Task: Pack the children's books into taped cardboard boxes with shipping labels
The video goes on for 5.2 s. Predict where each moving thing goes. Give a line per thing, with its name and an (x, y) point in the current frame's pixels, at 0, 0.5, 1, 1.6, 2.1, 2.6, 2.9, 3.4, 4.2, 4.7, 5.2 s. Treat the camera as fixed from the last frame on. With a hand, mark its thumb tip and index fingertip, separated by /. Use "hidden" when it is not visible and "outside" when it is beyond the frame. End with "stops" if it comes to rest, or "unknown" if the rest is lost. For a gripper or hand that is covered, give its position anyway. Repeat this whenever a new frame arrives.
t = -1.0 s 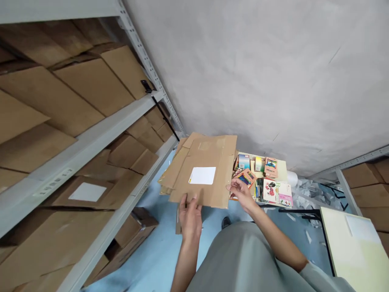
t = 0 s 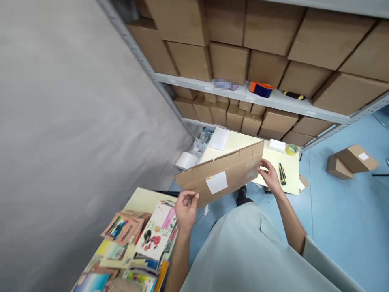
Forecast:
brown cardboard box with white label: (222, 174) (249, 145) (254, 151) (256, 150) (256, 150) (258, 151) (259, 149) (258, 154) stops
left hand: (198, 194)/(191, 195) (233, 149)/(232, 151) (238, 135)/(236, 137) (238, 146)/(240, 147) (239, 146)/(239, 148) (243, 147)/(242, 146) (244, 145)/(244, 143) (246, 150)/(242, 145) (249, 160)/(248, 147) (244, 152)/(246, 140) (244, 152)/(245, 138)
right hand: (257, 168)/(259, 160) (273, 155)/(272, 155) (274, 153)/(270, 158) (277, 151)/(275, 157) (276, 151)/(275, 155) (277, 153)/(277, 155) (277, 150)/(277, 154) (273, 152)/(274, 154) (270, 167)/(269, 159) (273, 159)/(276, 148) (275, 158)/(277, 147)

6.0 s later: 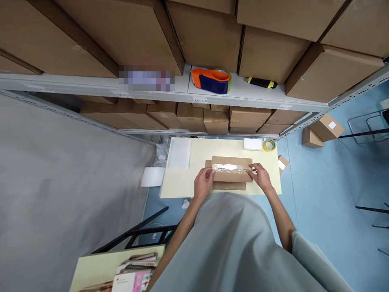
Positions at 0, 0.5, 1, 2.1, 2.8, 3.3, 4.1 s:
orange and blue tape dispenser: (211, 80) (211, 80) (207, 78) (234, 171) stops
left hand: (214, 171)/(213, 170) (215, 167)/(210, 167) (214, 168)/(211, 167) (216, 168)/(212, 166) (217, 167)/(217, 165) (222, 170)/(223, 172) (222, 170)/(223, 170)
right hand: (250, 169)/(249, 167) (245, 165)/(245, 158) (208, 86)/(214, 78) (235, 172)/(240, 175) (236, 177)/(243, 176) stops

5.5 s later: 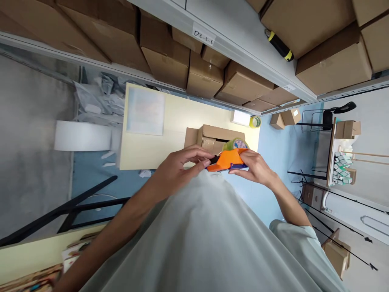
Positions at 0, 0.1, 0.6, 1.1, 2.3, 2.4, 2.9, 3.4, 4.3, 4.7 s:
orange and blue tape dispenser: (229, 157) (232, 159) (240, 161) (236, 162) (234, 170) (233, 170) (237, 172) (235, 175) (232, 191) (234, 189)
left hand: (214, 161)/(213, 160) (215, 167)/(214, 166) (222, 170)/(227, 157) (230, 168)/(234, 163) (236, 161)/(234, 147) (238, 162)/(236, 146) (238, 165)/(238, 151) (237, 170)/(234, 158) (235, 190)/(228, 181) (235, 179)/(231, 179)
right hand: (230, 173)/(240, 169) (233, 173)/(240, 170) (247, 162)/(247, 166) (243, 163)/(242, 168) (240, 172)/(240, 174) (239, 172)/(240, 174) (242, 176)/(243, 176) (244, 178)/(242, 180) (240, 195)/(242, 197) (238, 199)/(243, 197)

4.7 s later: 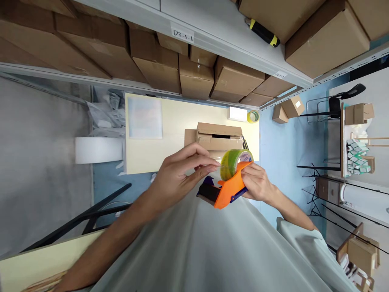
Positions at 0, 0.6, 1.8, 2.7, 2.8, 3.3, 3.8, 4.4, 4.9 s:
orange and blue tape dispenser: (227, 179) (224, 183) (233, 197) (244, 187) (243, 187) (233, 184) (236, 149) (226, 132) (223, 133)
left hand: (217, 164)/(218, 167) (213, 172)/(213, 172) unknown
right hand: (231, 188)/(237, 187) (232, 191)/(236, 192) (244, 201)/(243, 201) (254, 187)/(253, 193) (254, 189)/(251, 193) (236, 195)/(245, 193) (236, 158)/(247, 159) (222, 135)/(237, 137) (219, 135)/(233, 137)

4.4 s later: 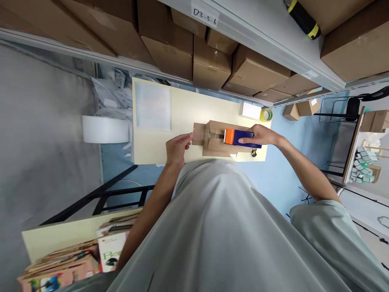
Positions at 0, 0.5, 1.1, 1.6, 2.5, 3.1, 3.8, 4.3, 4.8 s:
brown cardboard box with white label: (222, 138) (222, 138) (224, 139) (227, 141) (232, 144) (222, 143) (224, 143) (226, 144) (226, 141)
orange and blue tape dispenser: (241, 138) (237, 138) (237, 142) (236, 142) (257, 150) (257, 149) (253, 149) (255, 99) outside
left hand: (194, 135)/(193, 136) (196, 134)/(195, 136) (208, 135)/(203, 139) unknown
right hand: (237, 142)/(251, 143) (233, 140)/(246, 141) (232, 144)/(243, 146) (231, 144)/(244, 146) (261, 152)/(267, 156) (261, 151)/(267, 153) (257, 150)/(258, 149) (263, 105)/(269, 105) (235, 5)/outside

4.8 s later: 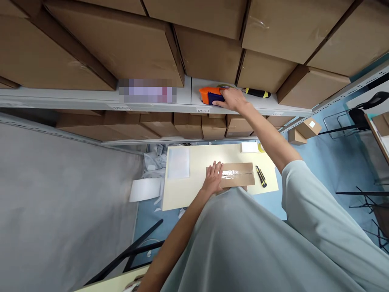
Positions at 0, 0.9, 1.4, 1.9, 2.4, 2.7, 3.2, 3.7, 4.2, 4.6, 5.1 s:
brown cardboard box with white label: (235, 175) (235, 175) (234, 175) (232, 175) (232, 175) (233, 174) (234, 173) (226, 171) (224, 173) (221, 169) (222, 170)
left hand: (221, 186)/(223, 164) (218, 186)/(223, 165) (220, 186)/(222, 164) (226, 175)/(214, 164) (226, 175)/(217, 166) (226, 174)/(217, 165) (224, 174)/(220, 168) (210, 188)/(208, 173) (210, 171)/(206, 167) (199, 176)/(204, 175) (210, 179)/(210, 171)
right hand: (213, 103)/(222, 95) (219, 101)/(224, 88) (232, 182)/(232, 169) (243, 166)/(251, 157) (212, 87)/(218, 82) (237, 110)/(242, 98) (250, 170)/(251, 171) (242, 184)/(243, 175) (240, 171)/(241, 170) (245, 178)/(244, 179) (241, 168)/(239, 168)

